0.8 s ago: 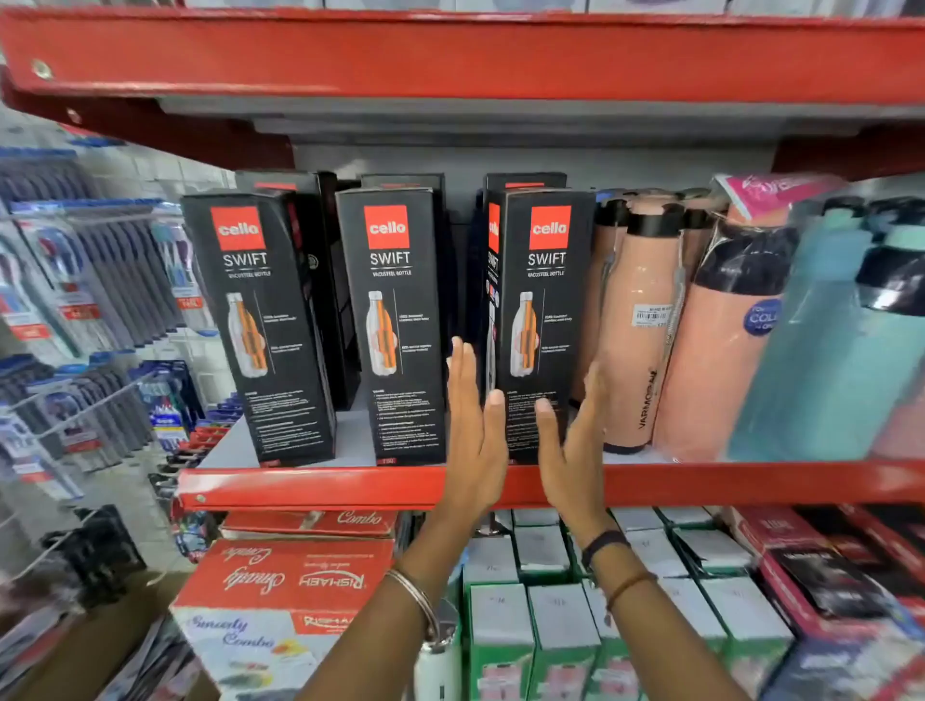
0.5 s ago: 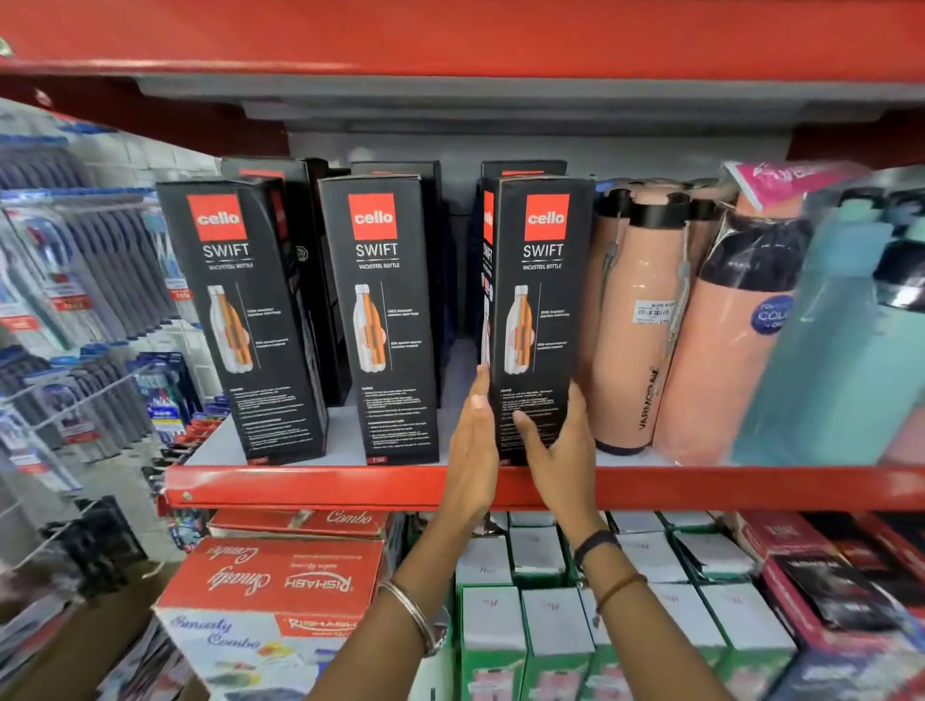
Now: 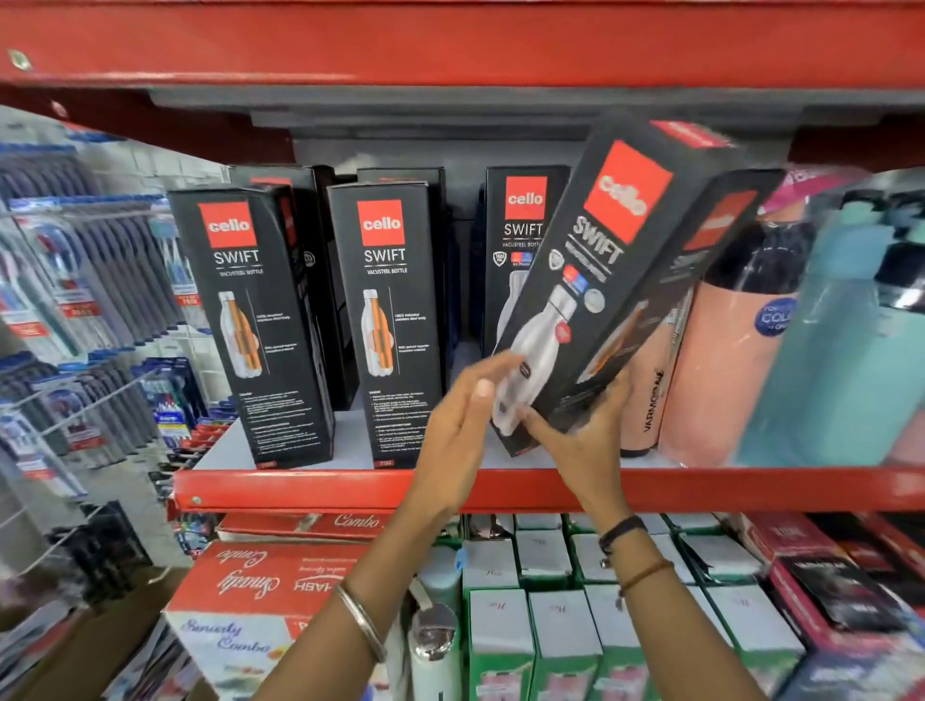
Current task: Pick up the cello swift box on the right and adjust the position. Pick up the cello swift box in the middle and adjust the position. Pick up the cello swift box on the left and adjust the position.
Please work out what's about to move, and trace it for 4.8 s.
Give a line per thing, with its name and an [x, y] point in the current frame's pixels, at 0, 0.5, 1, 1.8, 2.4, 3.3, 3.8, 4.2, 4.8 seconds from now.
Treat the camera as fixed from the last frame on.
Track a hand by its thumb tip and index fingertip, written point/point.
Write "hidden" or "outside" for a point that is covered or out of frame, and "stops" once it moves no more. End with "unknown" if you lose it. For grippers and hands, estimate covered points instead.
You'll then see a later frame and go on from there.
black Cello Swift bottle box: [619, 286] [557, 293] [528, 323] stops
black Cello Swift bottle box: [392, 325] [392, 325] [392, 325] [402, 322] [396, 290] [396, 320] stops
black Cello Swift bottle box: [257, 327] [257, 327] [257, 327] [257, 327] [257, 327] [257, 327] [257, 327] [277, 325] [236, 286]
left hand: [498, 377]/[517, 352] [506, 362]/[492, 308] [492, 377]/[481, 334] [385, 403]/[364, 364] [329, 369]/[325, 323] [364, 379]/[352, 324] [240, 391]/[232, 348] [178, 392]/[231, 364] [199, 352]/[214, 323]
right hand: [516, 403]/[592, 342] [524, 397]/[563, 335] [527, 405]/[554, 350] [387, 415]/[441, 371] [370, 409]/[448, 334] [401, 387]/[432, 337] [315, 407]/[347, 362] [222, 418]/[327, 362] [244, 391]/[301, 309]

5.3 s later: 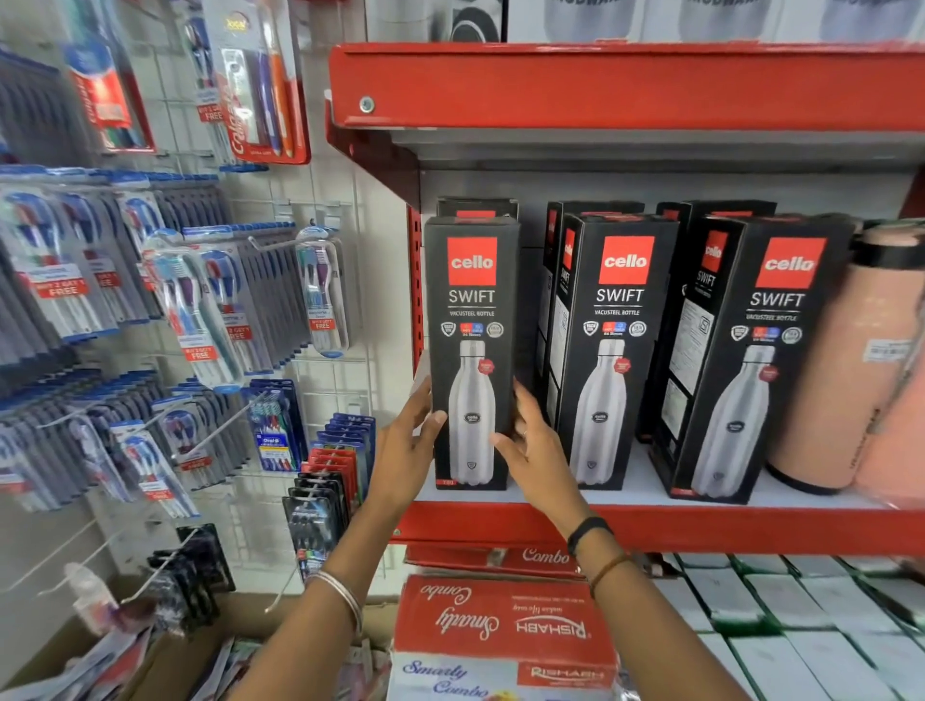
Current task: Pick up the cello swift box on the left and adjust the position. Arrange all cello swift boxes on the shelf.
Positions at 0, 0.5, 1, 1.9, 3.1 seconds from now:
black Cello Swift bottle box: [607, 351] [607, 351] [607, 351] [617, 359] [632, 364]
left hand: [445, 408]/[436, 368] [430, 422]/[434, 389] [429, 443]/[437, 405] [576, 396]/[573, 362] [740, 393]/[715, 361]
right hand: [494, 436]/[511, 378] [528, 426]/[509, 413] [540, 449]/[515, 434] [688, 411]/[644, 393] [840, 405]/[777, 389]

